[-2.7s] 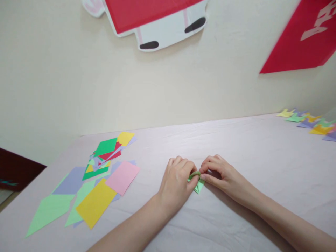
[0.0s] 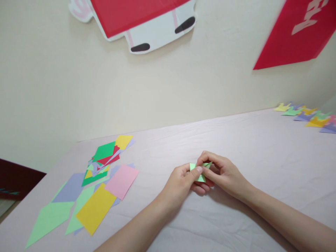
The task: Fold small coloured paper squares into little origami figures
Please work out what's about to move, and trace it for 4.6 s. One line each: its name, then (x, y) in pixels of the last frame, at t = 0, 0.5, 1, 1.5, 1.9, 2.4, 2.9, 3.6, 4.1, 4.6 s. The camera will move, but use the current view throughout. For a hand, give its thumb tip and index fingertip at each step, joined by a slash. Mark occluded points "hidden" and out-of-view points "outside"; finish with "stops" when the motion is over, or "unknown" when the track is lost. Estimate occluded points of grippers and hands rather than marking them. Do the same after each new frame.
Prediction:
light green folded origami paper: (200, 172) (196, 169) (195, 171) (197, 170) (195, 171) (197, 169) (201, 169) (198, 178) (194, 179) (195, 178)
left hand: (207, 170)/(209, 177) (199, 162)/(202, 171) (198, 164)/(201, 173) (199, 163)/(203, 174) (205, 166)/(202, 174) (202, 166)/(205, 174) (205, 169)/(208, 174) (199, 187)/(202, 185) (196, 191)/(203, 180) (194, 180)/(200, 181)
right hand: (199, 168)/(199, 169) (202, 162)/(202, 166) (200, 160)/(204, 167) (200, 157)/(205, 166) (200, 158)/(206, 169) (199, 160)/(206, 168) (198, 161)/(203, 168) (208, 169)/(202, 169) (204, 180)/(199, 182) (200, 180)/(198, 182)

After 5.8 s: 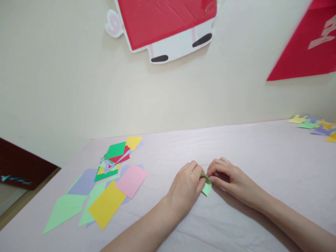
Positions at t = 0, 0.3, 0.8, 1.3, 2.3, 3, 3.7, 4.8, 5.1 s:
light green folded origami paper: (206, 184) (206, 184) (203, 182) (203, 177) (202, 171) (205, 172) (205, 169) (207, 171) (206, 172)
left hand: (203, 179)/(204, 182) (201, 177)/(205, 181) (201, 174)/(204, 177) (205, 168)/(202, 167) (208, 173)/(210, 167) (211, 175)/(211, 171) (202, 165)/(201, 171) (211, 171)/(207, 169) (210, 173)/(205, 168)
right hand: (209, 176)/(211, 182) (206, 177)/(210, 182) (204, 174)/(209, 180) (205, 171)/(211, 176) (209, 171)/(212, 175) (210, 172)/(200, 173) (210, 167)/(210, 174) (212, 161)/(216, 173) (214, 161)/(211, 165)

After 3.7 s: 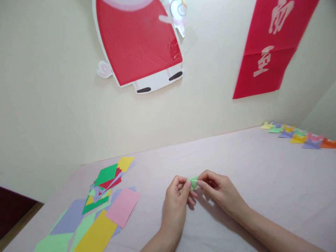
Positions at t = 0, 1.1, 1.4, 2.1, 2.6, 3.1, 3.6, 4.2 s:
light green folded origami paper: (193, 183) (195, 186) (194, 187) (195, 187) (199, 188) (196, 187) (197, 189) (194, 187)
left hand: (190, 180)/(191, 186) (198, 185)/(195, 183) (198, 187)/(194, 183) (201, 186)/(203, 197) (199, 186)/(202, 200) (203, 189)/(201, 199) (199, 186)/(198, 197) (196, 185)/(193, 193)
right hand: (197, 182)/(198, 188) (198, 176)/(204, 187) (199, 175)/(199, 179) (197, 179)/(207, 190) (197, 181)/(201, 191) (196, 183)/(195, 183) (198, 179)/(198, 182) (195, 191)/(192, 184)

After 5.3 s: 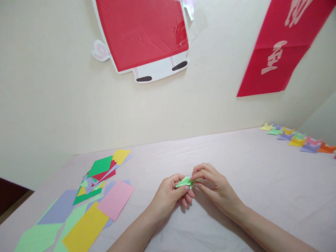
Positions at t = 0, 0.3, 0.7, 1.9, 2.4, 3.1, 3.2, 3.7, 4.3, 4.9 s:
left hand: (194, 186)/(192, 186) (193, 187)/(187, 182) (187, 184)/(188, 188) (185, 181)/(184, 188) (187, 184)/(188, 186) (190, 186)/(190, 190) (190, 186)/(190, 190) (189, 185)/(187, 189) (189, 184)/(188, 189) (187, 181)/(187, 188)
right hand: (197, 182)/(192, 184) (196, 182)/(194, 186) (192, 182)/(192, 186) (195, 178)/(194, 177) (191, 183)/(192, 188) (192, 183)/(193, 188) (191, 182)/(193, 187) (191, 183)/(192, 188) (190, 182)/(192, 187) (189, 184)/(193, 191)

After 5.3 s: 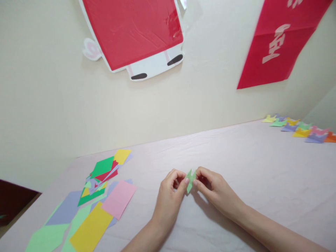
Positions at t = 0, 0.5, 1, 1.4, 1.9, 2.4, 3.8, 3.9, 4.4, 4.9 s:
light green folded origami paper: (190, 181) (192, 184) (191, 184) (194, 184) (194, 183) (190, 180) (195, 174) (193, 175) (196, 177) (198, 176)
left hand: (189, 179)/(189, 185) (190, 180)/(190, 185) (190, 178)/(189, 183) (191, 179)/(190, 184) (190, 181)/(190, 189) (190, 178)/(188, 188) (197, 184)/(194, 192) (197, 182)/(196, 190) (195, 183)/(194, 194) (194, 184)/(191, 194)
right hand: (192, 180)/(197, 187) (190, 181)/(192, 186) (191, 182)/(193, 188) (191, 181)/(198, 188) (191, 179)/(197, 186) (192, 179)/(196, 186) (196, 172)/(199, 178) (195, 175)/(198, 181) (194, 178)/(199, 186) (196, 172)/(201, 181)

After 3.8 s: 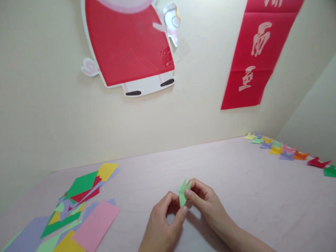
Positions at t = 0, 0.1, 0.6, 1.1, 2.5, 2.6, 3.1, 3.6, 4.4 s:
light green folded origami paper: (183, 193) (181, 194) (184, 196) (186, 194) (185, 204) (186, 205) (185, 201) stops
left hand: (185, 205)/(182, 213) (184, 202)/(184, 211) (183, 203)/(182, 216) (182, 204)/(179, 216) (183, 201)/(181, 213) (183, 200)/(181, 212) (183, 202)/(181, 209) (179, 197)/(178, 201) (179, 197)/(178, 205)
right hand: (184, 190)/(187, 198) (183, 194)/(186, 201) (181, 198)/(187, 207) (184, 191)/(189, 201) (185, 190)/(189, 200) (187, 187)/(187, 195) (182, 194)/(185, 199) (181, 197)/(183, 203) (182, 199)/(179, 203)

